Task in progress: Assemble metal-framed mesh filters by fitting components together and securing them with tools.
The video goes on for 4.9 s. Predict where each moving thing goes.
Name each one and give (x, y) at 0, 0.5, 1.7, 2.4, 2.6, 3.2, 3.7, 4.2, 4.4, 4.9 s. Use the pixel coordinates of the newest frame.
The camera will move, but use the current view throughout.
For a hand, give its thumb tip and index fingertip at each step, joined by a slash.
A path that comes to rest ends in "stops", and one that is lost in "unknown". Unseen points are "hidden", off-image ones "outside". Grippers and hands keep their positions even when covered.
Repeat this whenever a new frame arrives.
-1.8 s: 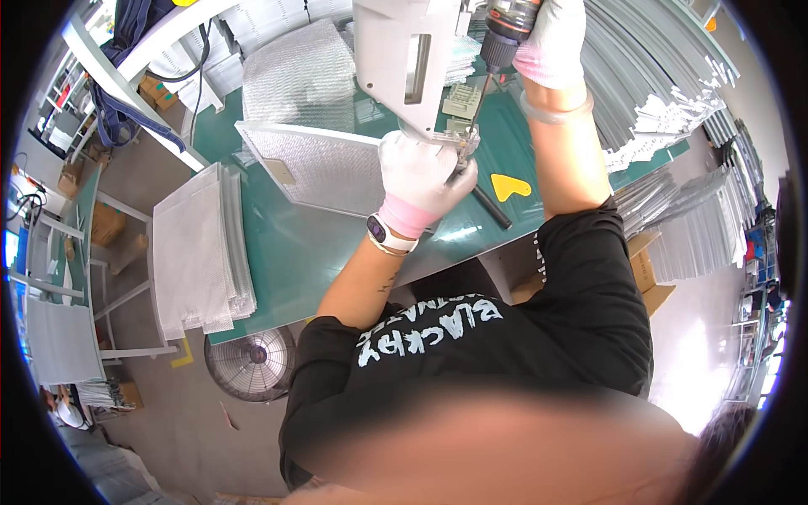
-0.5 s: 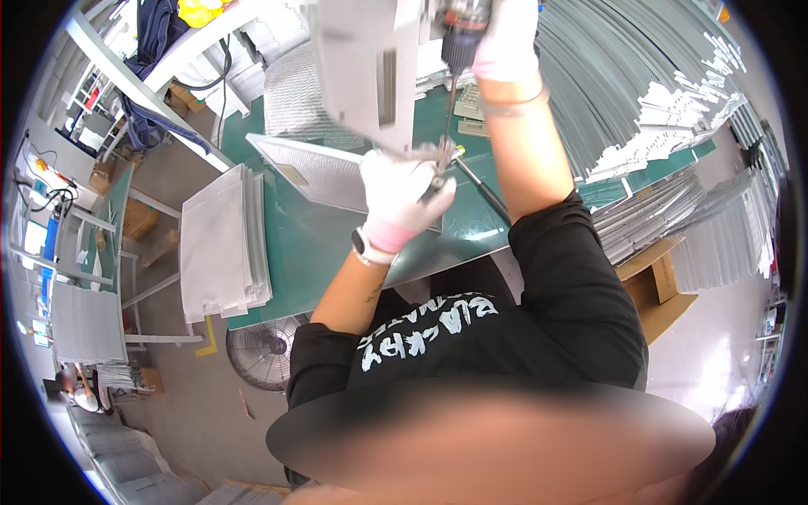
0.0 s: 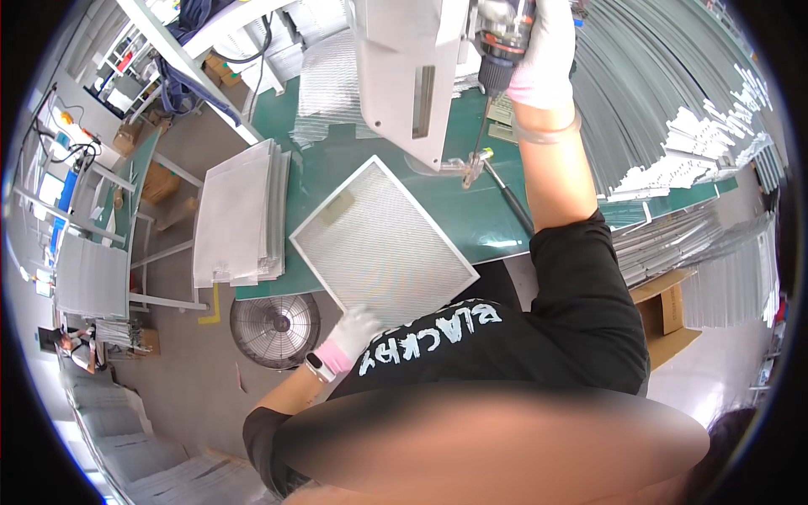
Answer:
metal-framed mesh filter: (383, 249) (384, 277) (399, 248) (442, 280) (465, 284) (497, 280) (409, 245) (401, 230) (401, 230) (408, 230)
orange power screwdriver with gray screw feeder: (461, 50) (438, 119) (458, 69) (370, 164) (376, 175) (409, 183) (487, 54) (605, 53) (535, 82) (535, 82)
small mallet with black handle: (508, 193) (508, 193) (508, 193) (508, 193) (508, 193) (508, 193) (508, 193) (508, 193) (508, 193) (388, 199)
left hand: (375, 339)/(383, 327) (362, 151)/(380, 132) (367, 203)/(354, 206) (415, 278)/(410, 258) (434, 279)/(429, 258) (442, 269)/(430, 263) (396, 193)/(381, 192) (331, 212)/(326, 201) (321, 292)/(319, 284) (360, 316)/(363, 309)
right hand: outside (472, 105)/(443, 71) outside (462, 114)/(403, 134) (411, 161)/(356, 130) (460, 176)/(375, 170) outside (627, 30)/(622, 10) (543, 183)/(544, 162) (414, 218)/(401, 193)

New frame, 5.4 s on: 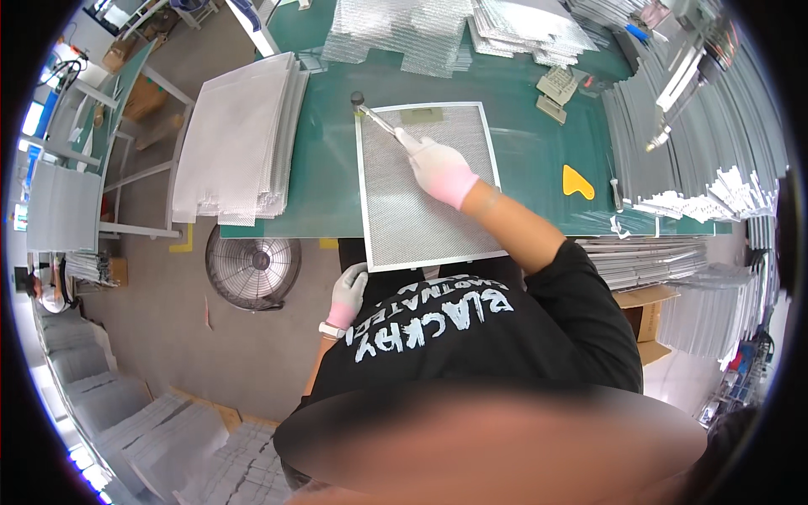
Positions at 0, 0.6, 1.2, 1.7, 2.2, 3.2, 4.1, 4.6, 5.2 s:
metal-framed mesh filter: (427, 189) (428, 187) (428, 185) (439, 133) (440, 127) (753, 194) hidden hidden hidden
small mallet with black handle: (394, 133) (511, 126) (541, 151) (547, 211) (562, 184) (593, 167) stops
fine notched mesh sheet: (231, 136) (231, 136) (231, 136) (231, 136) (231, 136) (232, 132) (386, 163) (419, 159) (430, 142)
coarse notched mesh sheet: (396, 28) (396, 28) (396, 28) (396, 28) (396, 28) (396, 28) (396, 28) outside (415, 112)
left hand: (362, 274)/(367, 266) (351, 251)/(365, 249) (367, 259)/(377, 256) (396, 247)/(406, 240) (440, 213)/(437, 189) (244, 227)/(225, 182) (429, 246)/(433, 213) (394, 193)/(376, 162) (336, 175)/(323, 141)
right hand: (420, 158)/(405, 130) (517, 159)/(515, 130) (544, 181)/(547, 157) (555, 246)/(555, 219) (563, 218)/(568, 191) (750, 321)/(762, 330) (650, 187)/(649, 176) (426, 33)/(431, 24) (497, 167)/(504, 124)

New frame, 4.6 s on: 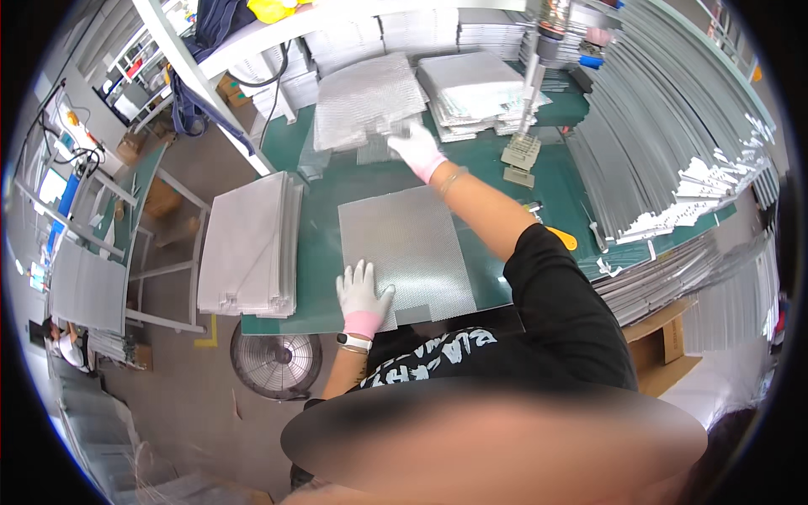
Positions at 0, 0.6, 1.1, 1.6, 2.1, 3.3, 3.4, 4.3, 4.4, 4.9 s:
coarse notched mesh sheet: (369, 101) (378, 223) (402, 234) (403, 235) (404, 234) (408, 238) (408, 238) hidden hidden hidden
shiny notched mesh sheet: (477, 78) (477, 78) (477, 78) (477, 78) (477, 78) (476, 82) (471, 84) (401, 217) (406, 230) (404, 233)
left hand: (389, 288)/(369, 263) (328, 282)/(316, 254) (374, 293)/(360, 272) (376, 293)/(363, 274) (378, 290)/(359, 265) (373, 311)/(348, 283) (378, 308)/(353, 279) (365, 275)/(333, 256) (386, 281)/(351, 250) (385, 280)/(357, 253)
right hand: (388, 139)/(393, 128) (467, 250)/(467, 208) (460, 270)/(468, 234) (458, 273)/(466, 239) (461, 272)/(468, 242) (482, 103)/(508, 89) (488, 79)/(511, 69) (468, 254)/(479, 205) (466, 255)/(477, 209) (457, 258)/(463, 227)

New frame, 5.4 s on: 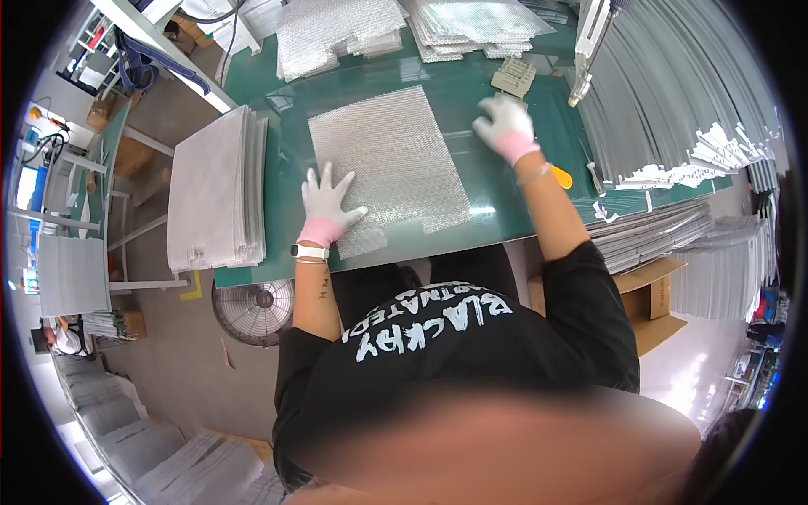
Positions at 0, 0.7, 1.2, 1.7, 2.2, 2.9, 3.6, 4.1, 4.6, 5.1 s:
shiny notched mesh sheet: (385, 167) (389, 192) (393, 194) (394, 197) (393, 199) (394, 198) (416, 205) (427, 209) (406, 154) (406, 154)
gray-green plastic latch: (493, 112) (457, 125) (422, 277) (425, 274) (420, 272) (419, 272) (463, 273) (465, 275) (436, 243) (405, 208)
left hand: (360, 211)/(343, 171) (388, 271)/(400, 269) (392, 273)/(402, 268) (393, 276)/(406, 273) (415, 273)/(421, 282) (408, 275)/(417, 271) (463, 258)/(464, 221) (457, 257)/(461, 224) (441, 242)/(451, 217) (451, 301)/(458, 290)
right hand: (482, 120)/(484, 105) (476, 141)/(477, 132) (425, 281)/(423, 279) (426, 277)/(422, 272) (425, 278)/(423, 276) (442, 260)/(437, 264) (475, 262)/(469, 260) (468, 255)/(459, 258) (563, 252)/(559, 246) (562, 258)/(559, 253)

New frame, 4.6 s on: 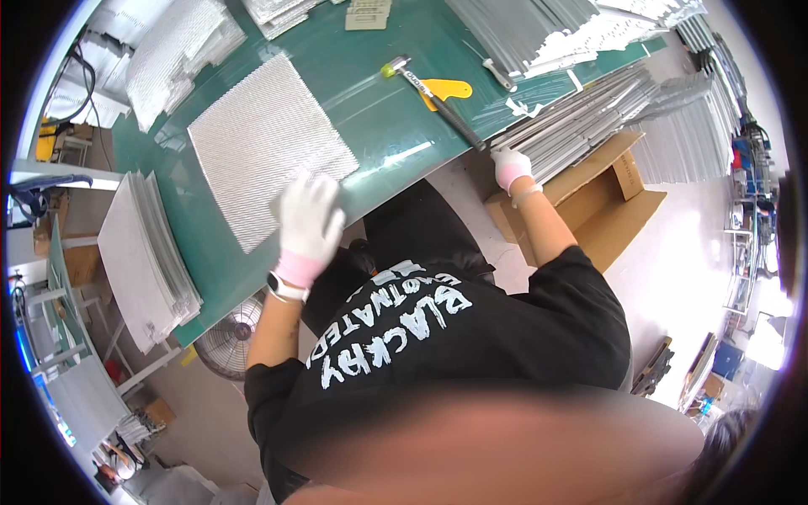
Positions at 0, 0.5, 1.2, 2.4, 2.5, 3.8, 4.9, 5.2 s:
shiny notched mesh sheet: (268, 149) (268, 149) (268, 149) (268, 149) (268, 149) (268, 149) (225, 170) (225, 177)
gray-green plastic latch: (324, 223) (278, 206) (278, 206) (278, 206) (278, 206) (278, 206) (264, 202) (264, 208)
bendable aluminum frame strip: hidden hidden (566, 122) (433, 289) (436, 294) (369, 191) (371, 169) (376, 181)
left hand: (342, 216)/(338, 187) (393, 265)/(394, 250) (383, 249)/(387, 238) (219, 339)/(245, 315) (235, 329)/(261, 308) (305, 139)/(317, 133) (310, 187)/(330, 167) (239, 254)/(210, 245)
right hand: (494, 162)/(489, 158) (497, 169)/(492, 165) (495, 162)/(498, 166) (640, 121)/(621, 119) (669, 119)/(651, 122) (346, 167)/(328, 145) (299, 138)/(304, 138) (312, 143)/(306, 141)

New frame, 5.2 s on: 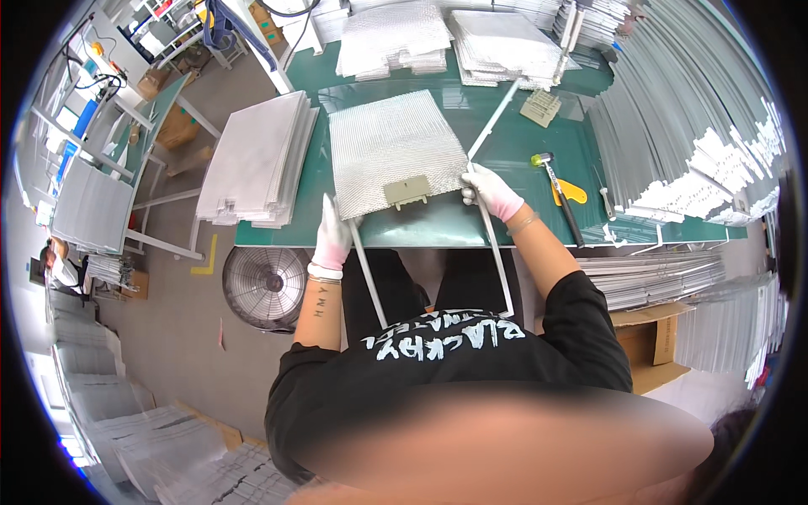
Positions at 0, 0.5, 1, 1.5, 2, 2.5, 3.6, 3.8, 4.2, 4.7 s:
shiny notched mesh sheet: (396, 149) (409, 109) outside outside (405, 66) (407, 75) (422, 115) (419, 194) (423, 232) (394, 101)
gray-green plastic latch: (407, 191) (426, 199) (393, 122) (408, 95) (418, 151) (418, 155) (418, 167) (418, 170) (418, 185) (403, 151)
bendable aluminum frame strip: (490, 231) (506, 243) (508, 184) (496, 166) (497, 161) (499, 163) (528, 148) (505, 197) (511, 222) (490, 147)
left hand: (354, 211)/(338, 187) (348, 229)/(313, 189) (274, 144)/(270, 114) (328, 108)/(324, 95) (329, 126)/(324, 105) (324, 130)/(316, 111) (344, 200)/(348, 188) (370, 237)/(386, 222) (365, 227)/(375, 218) (306, 130)/(302, 117)
right hand: (461, 176)/(458, 172) (506, 194)/(496, 179) (501, 103)/(521, 125) (496, 98)/(506, 110) (504, 100)/(504, 78) (503, 107)/(503, 99) (530, 142)/(524, 138) (533, 219)/(528, 210) (534, 266)/(535, 253) (504, 99)/(508, 106)

